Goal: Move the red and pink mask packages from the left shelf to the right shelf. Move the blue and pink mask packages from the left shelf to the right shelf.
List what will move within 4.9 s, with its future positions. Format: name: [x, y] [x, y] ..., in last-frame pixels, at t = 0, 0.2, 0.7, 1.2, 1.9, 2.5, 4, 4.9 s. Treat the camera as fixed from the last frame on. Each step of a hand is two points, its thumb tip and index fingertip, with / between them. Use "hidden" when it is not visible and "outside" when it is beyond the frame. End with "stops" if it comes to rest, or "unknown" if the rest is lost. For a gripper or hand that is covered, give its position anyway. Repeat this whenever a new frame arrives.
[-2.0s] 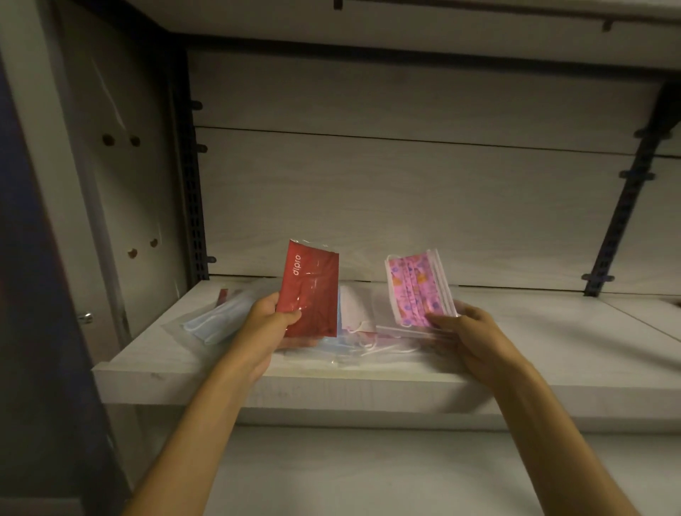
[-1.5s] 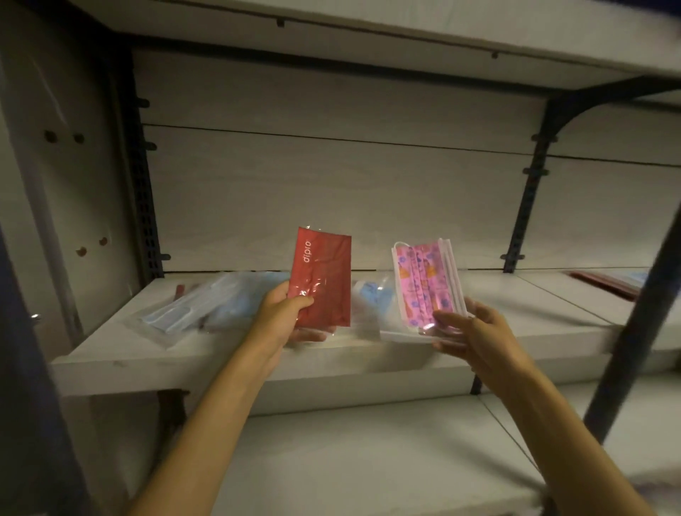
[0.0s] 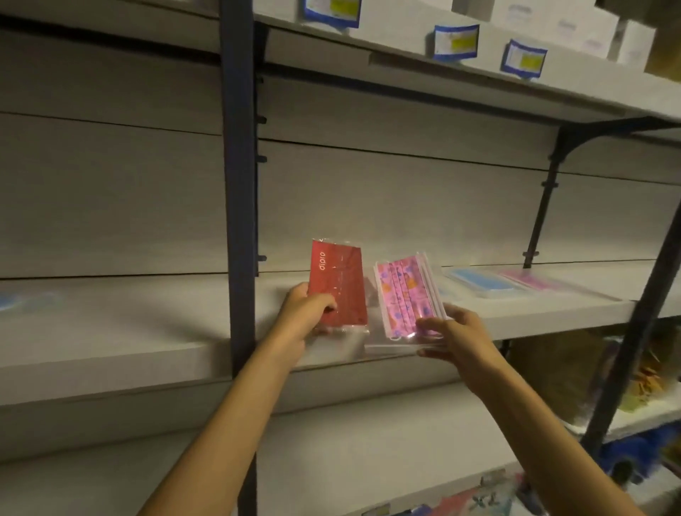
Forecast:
red mask package: [338, 285] [340, 270] [347, 281] stops
pink patterned mask package: [408, 297] [415, 272] [426, 265] [460, 263] [540, 266] [534, 275] hidden hidden
left hand: [335, 302]/[336, 290] [344, 276]/[344, 266] [362, 289]/[330, 271] [405, 265]/[398, 260] [500, 270]/[492, 264] [503, 273]/[498, 268] [247, 348]/[248, 330] outside
right hand: [420, 322]/[416, 308] [428, 291]/[425, 279] [439, 283]/[435, 272] [476, 278]/[469, 270] [547, 273]/[551, 268] [538, 280]/[529, 282] [272, 352]/[258, 341] outside

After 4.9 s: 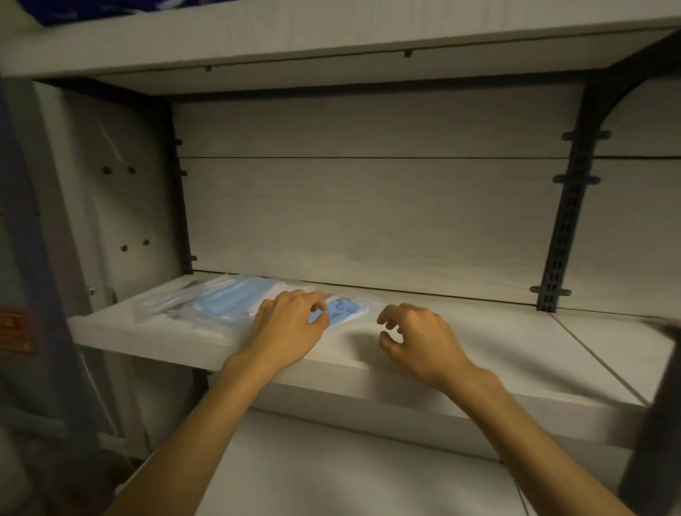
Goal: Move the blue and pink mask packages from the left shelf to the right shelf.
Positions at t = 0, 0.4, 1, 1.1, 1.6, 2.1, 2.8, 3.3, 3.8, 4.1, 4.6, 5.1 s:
plain light blue mask package: [186, 297] [186, 297] [200, 284] [198, 266] [226, 277] [225, 282] [219, 284] [219, 284] [222, 292] [232, 278] [350, 333] outside
pink patterned mask package: [285, 291] [285, 291] [285, 291] [285, 291] [294, 301] [277, 261] [295, 307] [306, 310] [325, 310] [342, 294] [462, 355] outside
left hand: [326, 309]/[326, 305] [201, 289]/[202, 280] [180, 294]/[182, 287] [178, 276]/[177, 274] [212, 299]/[216, 290] [210, 302]/[217, 292] [208, 303]/[213, 293] [208, 304]/[211, 295] [208, 309]/[217, 298] [217, 304]/[226, 289] [319, 376]/[333, 355] outside
right hand: [381, 332]/[378, 319] [345, 317]/[344, 306] [316, 312]/[319, 308] [310, 305]/[317, 306] [281, 311]/[307, 320] [288, 278]/[283, 270] [287, 314]/[321, 304] [297, 323]/[327, 321] [327, 325]/[334, 324] [349, 314]/[348, 303] [497, 411]/[494, 380] outside

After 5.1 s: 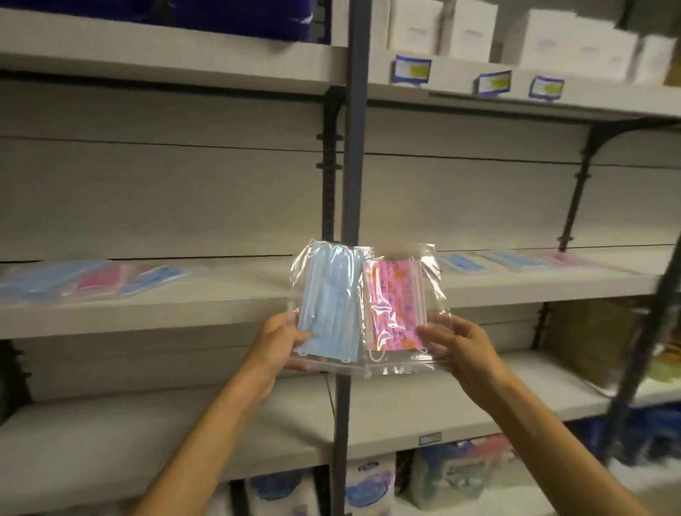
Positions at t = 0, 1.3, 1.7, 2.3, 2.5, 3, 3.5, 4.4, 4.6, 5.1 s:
plain light blue mask package: [332, 302] [454, 245] [475, 240] [479, 254] [486, 258] [448, 239] [364, 251] [355, 271] [360, 266] [360, 266]
pink patterned mask package: [395, 305] [543, 259] [562, 249] [557, 261] stops
left hand: [310, 333]/[319, 318] [472, 259]/[475, 254] [501, 251]/[504, 249] [508, 263]/[502, 255] [514, 265]/[511, 258] [475, 250]/[474, 244] [372, 254]/[372, 252] [380, 267]/[365, 261] [396, 259]/[385, 252] [425, 262]/[417, 250]
right hand: [417, 334]/[416, 325] [569, 268]/[564, 266] [585, 255]/[583, 251] [578, 265]/[582, 249] [579, 262]/[572, 263] [537, 247]/[529, 240] [463, 254]/[457, 247] [446, 258]/[440, 250] [448, 261]/[440, 253] [445, 270]/[437, 260]

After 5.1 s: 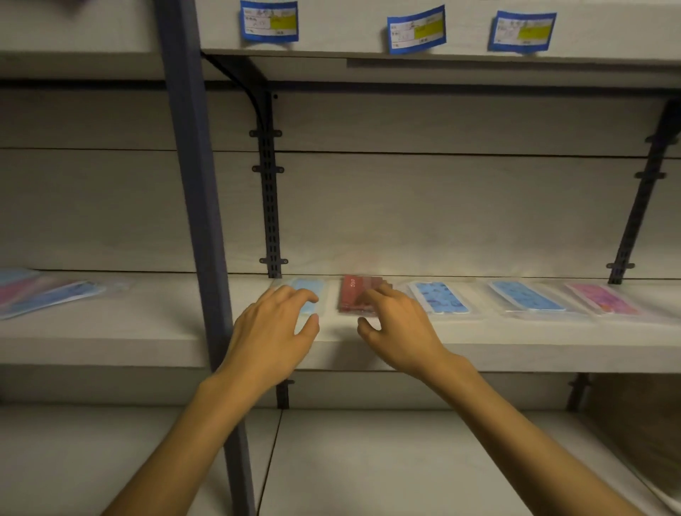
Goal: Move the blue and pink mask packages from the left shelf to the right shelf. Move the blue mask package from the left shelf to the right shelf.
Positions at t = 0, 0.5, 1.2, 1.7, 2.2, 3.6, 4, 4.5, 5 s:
plain light blue mask package: hidden outside outside outside outside outside outside outside [18, 348]
plain light blue mask package: hidden hidden hidden hidden hidden outside outside outside [86, 371]
left hand: [316, 309]/[316, 288] [101, 358]/[123, 331] outside outside outside outside outside outside outside
right hand: [360, 319]/[357, 302] [182, 349]/[184, 332] outside/[10, 307] outside outside outside outside outside [60, 440]/[82, 404]

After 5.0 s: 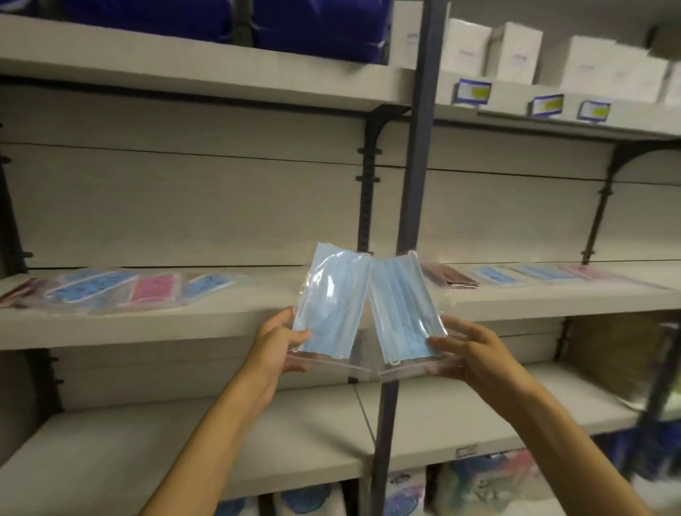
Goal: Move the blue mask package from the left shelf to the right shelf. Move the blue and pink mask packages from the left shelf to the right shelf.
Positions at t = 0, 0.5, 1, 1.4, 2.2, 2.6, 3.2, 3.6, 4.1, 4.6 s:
plain light blue mask package: [333, 301] [462, 305] [444, 263] [411, 271] [420, 266] hidden hidden hidden hidden hidden
plain light blue mask package: [405, 307] [497, 297] [488, 270] [480, 262] [406, 274] [399, 274] stops
left hand: [311, 333]/[317, 314] [443, 321]/[440, 315] [431, 276]/[435, 269] [406, 273]/[394, 268] [422, 266]/[411, 257] [421, 272]/[412, 265] [446, 279]/[440, 271] [449, 297]/[442, 286] [346, 341]/[344, 329] [197, 332]/[200, 317]
right hand: [430, 340]/[421, 324] [526, 322]/[518, 308] [517, 282]/[512, 273] [510, 272]/[505, 265] [420, 277]/[427, 263] [421, 277]/[419, 287] [458, 285]/[448, 278] [462, 302]/[452, 296] [371, 332]/[363, 317] [240, 317]/[237, 305]

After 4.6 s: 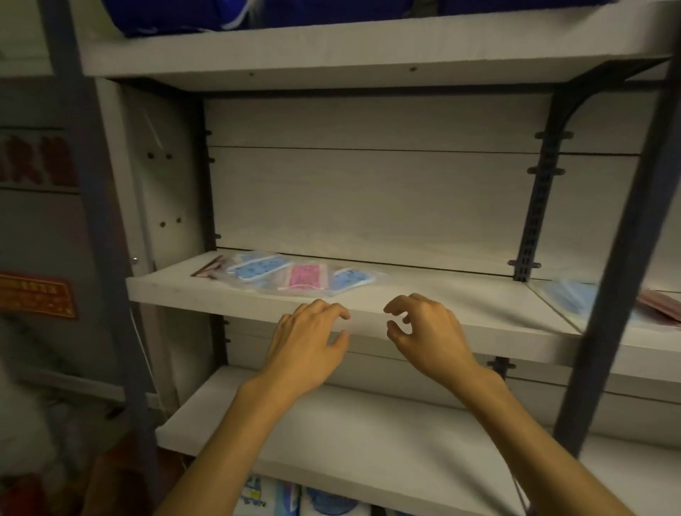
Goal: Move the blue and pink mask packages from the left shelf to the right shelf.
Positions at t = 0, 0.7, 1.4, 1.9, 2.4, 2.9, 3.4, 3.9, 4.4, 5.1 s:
blue patterned mask package: [259, 267] [259, 267] [259, 270] [247, 263] [235, 251] [276, 250] [405, 299] [663, 370] outside outside
pink patterned mask package: [305, 277] [305, 277] [329, 268] [325, 270] [330, 278] [364, 290] [515, 355] outside outside outside
left hand: [347, 328]/[350, 312] [236, 261]/[237, 264] [244, 275]/[231, 260] [234, 272]/[227, 264] [224, 261]/[229, 254] [258, 268]/[268, 259] [387, 323]/[396, 310] [641, 399]/[649, 378] outside outside
right hand: [389, 320]/[385, 306] [299, 275]/[327, 269] [313, 283]/[330, 275] [314, 281]/[330, 278] [332, 279]/[338, 283] [364, 308]/[371, 296] [532, 385]/[530, 362] outside outside outside

